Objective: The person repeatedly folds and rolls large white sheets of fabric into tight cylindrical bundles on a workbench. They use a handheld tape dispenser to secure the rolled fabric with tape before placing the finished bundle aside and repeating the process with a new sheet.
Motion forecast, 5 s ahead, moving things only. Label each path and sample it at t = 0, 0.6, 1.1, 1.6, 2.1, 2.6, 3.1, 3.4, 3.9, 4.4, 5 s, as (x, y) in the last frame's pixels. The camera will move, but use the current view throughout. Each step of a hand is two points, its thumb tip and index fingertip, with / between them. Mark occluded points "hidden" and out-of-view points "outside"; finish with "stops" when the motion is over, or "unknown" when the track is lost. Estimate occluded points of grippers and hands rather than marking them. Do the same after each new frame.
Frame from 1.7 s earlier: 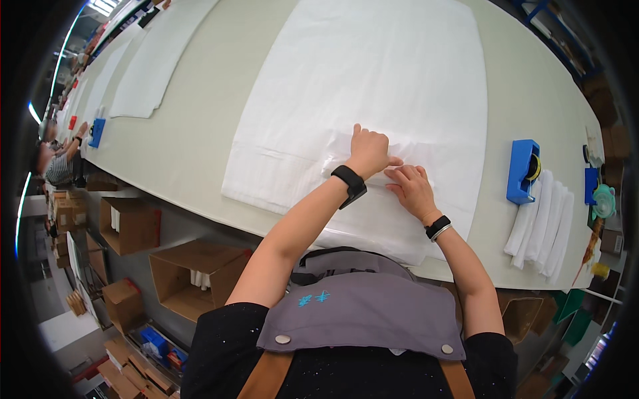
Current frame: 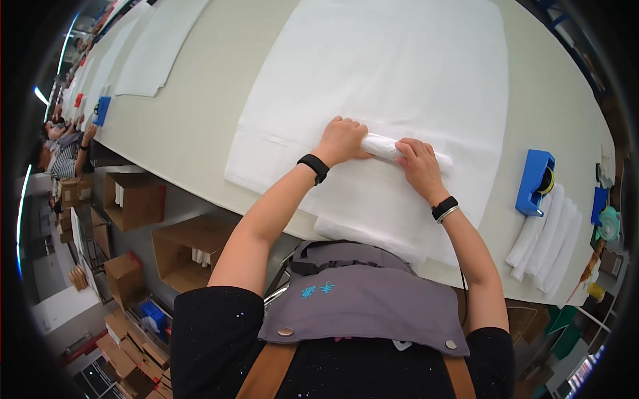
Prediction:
white sheet rolled into a bundle: (387, 148) (390, 148) (390, 150) (391, 141) (398, 135) (420, 156) (377, 188) (386, 195) (378, 215) (355, 199) (359, 197)
left hand: (367, 156)/(359, 138) (347, 140)/(334, 135) (384, 162)/(379, 141) (373, 150)/(368, 129) (372, 138)/(376, 128) (364, 134)/(369, 96) (350, 209)/(361, 194) (360, 220)/(370, 202) (354, 242)/(364, 223) (346, 230)/(348, 211) (350, 230)/(350, 211)
right hand: (399, 158)/(400, 147) (395, 161)/(401, 145) (401, 164)/(405, 147) (403, 159)/(403, 136) (410, 145)/(408, 129) (444, 186)/(437, 174) (470, 207)/(465, 201) (448, 196)/(450, 172) (458, 209)/(456, 197) (537, 192)/(535, 192) (538, 198)/(538, 199)

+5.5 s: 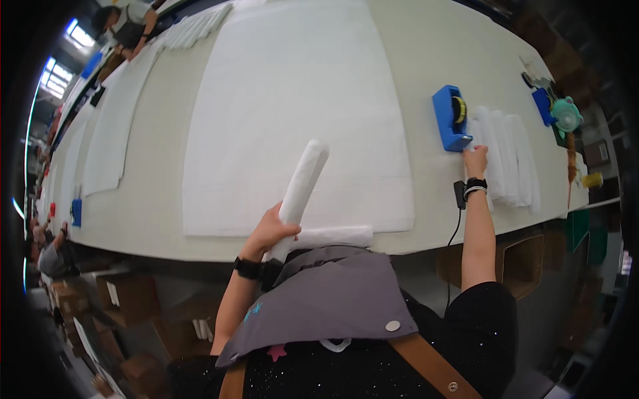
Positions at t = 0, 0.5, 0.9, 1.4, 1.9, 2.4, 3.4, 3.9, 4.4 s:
white sheet rolled into a bundle: (298, 198) (302, 190) (298, 190) (292, 194) (300, 202) (302, 193) (521, 162) (510, 152) (510, 152)
large white sheet: (298, 105) (298, 105) (298, 105) (298, 105) (298, 105) (298, 105) (298, 105) (298, 105) (294, 120)
piece of clear tape: (468, 148) (330, 189) (304, 197) (300, 202) (303, 206) hidden hidden hidden hidden
left hand: (300, 228)/(298, 211) (303, 222)/(300, 202) (298, 221)/(297, 202) (299, 224)/(301, 202) (304, 225)/(311, 210) (302, 224)/(316, 214) (286, 212)/(285, 205) (282, 217)/(280, 211) (264, 209)/(263, 204)
right hand: (465, 149)/(476, 148) (322, 191)/(327, 183) (296, 198)/(306, 193) (293, 204)/(306, 197) (291, 210)/(318, 197) (340, 178)/(343, 171) (511, 192)/(527, 186) (498, 162)/(503, 156) (303, 159)/(299, 144)

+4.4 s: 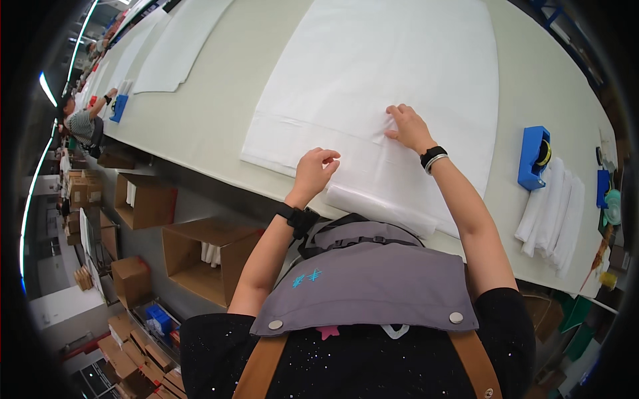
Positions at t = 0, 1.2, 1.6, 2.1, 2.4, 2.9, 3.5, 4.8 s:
large white sheet: (384, 85) (391, 83) (399, 81) (397, 68) (408, 51) (398, 107) (411, 59) (405, 82)
left hand: (338, 161)/(338, 155) (377, 119)/(374, 111) (316, 105)/(323, 96) (323, 70)/(322, 60) (341, 38)/(338, 28) (318, 73)/(330, 65) (334, 21)/(339, 20) (315, 47)/(323, 40)
right hand: (391, 128)/(393, 112) (434, 150)/(436, 139) (473, 152)/(471, 145) (482, 112)/(481, 99) (479, 77)/(482, 69) (480, 141)/(479, 132) (491, 84)/(489, 74) (486, 106)/(490, 99)

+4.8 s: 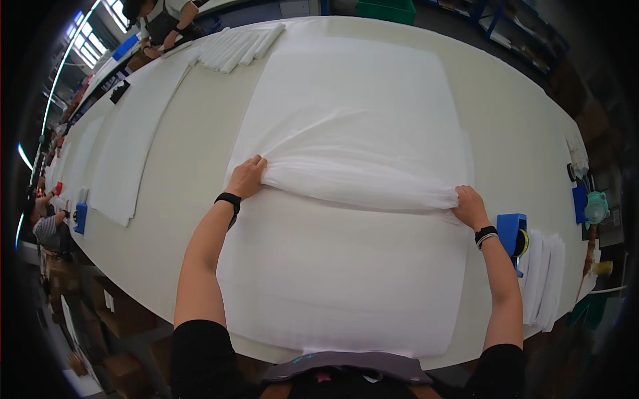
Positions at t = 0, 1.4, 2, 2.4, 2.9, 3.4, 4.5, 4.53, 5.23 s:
large white sheet: (359, 182) (338, 285) (341, 287) (346, 291) (348, 319) (384, 309) (396, 315) (397, 314) (397, 322)
left hand: (256, 180)/(262, 170) (255, 297)/(265, 295) (271, 289)/(256, 286) (265, 289)/(266, 272) (271, 311)/(272, 296) (353, 320)/(370, 311) (382, 334)/(387, 300) (384, 334)/(390, 301) (387, 332)/(389, 304)
right hand: (452, 203)/(455, 193) (310, 295)/(317, 248) (307, 294)/(316, 251) (312, 301)/(321, 260) (319, 326)/(322, 289) (370, 321)/(361, 303) (411, 313)/(419, 293) (410, 312)/(418, 293) (417, 318)/(426, 303)

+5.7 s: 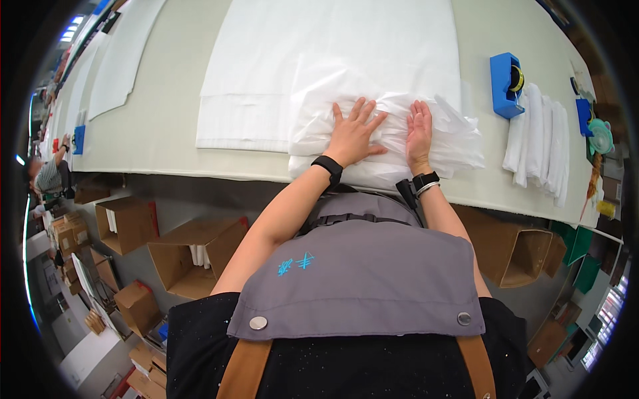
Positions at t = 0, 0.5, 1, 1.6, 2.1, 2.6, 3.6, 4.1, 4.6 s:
large white sheet: (384, 130) (395, 133) (395, 124) (385, 117) (356, 111) (356, 108) (351, 116) (370, 123) (364, 125)
left hand: (385, 149)/(384, 112) (384, 148)/(382, 112) (381, 149)/(380, 113) (380, 149)/(379, 113) (380, 150)/(379, 114) (371, 163)/(387, 119) (356, 157)/(376, 126) (367, 129)/(372, 118) (367, 131)/(372, 109)
right hand: (423, 113)/(421, 102) (468, 158)/(459, 160) (493, 155)/(477, 137) (431, 124)/(441, 110) (376, 138)/(375, 106) (375, 140)/(366, 106) (362, 101)/(357, 78) (400, 160)/(393, 116) (381, 134)/(371, 122)

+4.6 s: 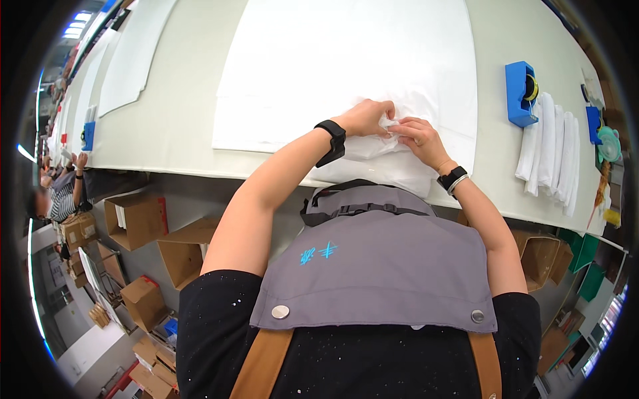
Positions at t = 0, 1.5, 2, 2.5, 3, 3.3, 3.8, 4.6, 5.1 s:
large white sheet: (384, 132) (382, 118) (369, 113) (376, 112) (379, 109) (379, 105) (378, 109) (371, 105) (380, 96)
left hand: (388, 138)/(392, 116) (393, 114)/(389, 115) (346, 101)/(339, 105) (391, 135)/(391, 111) (396, 123)/(384, 107) (395, 114)/(386, 105) (392, 110)/(384, 107) (336, 79)/(331, 86) (387, 111)/(374, 90)
right hand: (401, 142)/(391, 129) (418, 119)/(419, 108) (387, 129)/(383, 110) (401, 132)/(402, 112) (406, 126)/(412, 108) (400, 114)/(400, 107) (426, 88)/(428, 84) (406, 99)/(406, 102) (388, 107)/(394, 91)

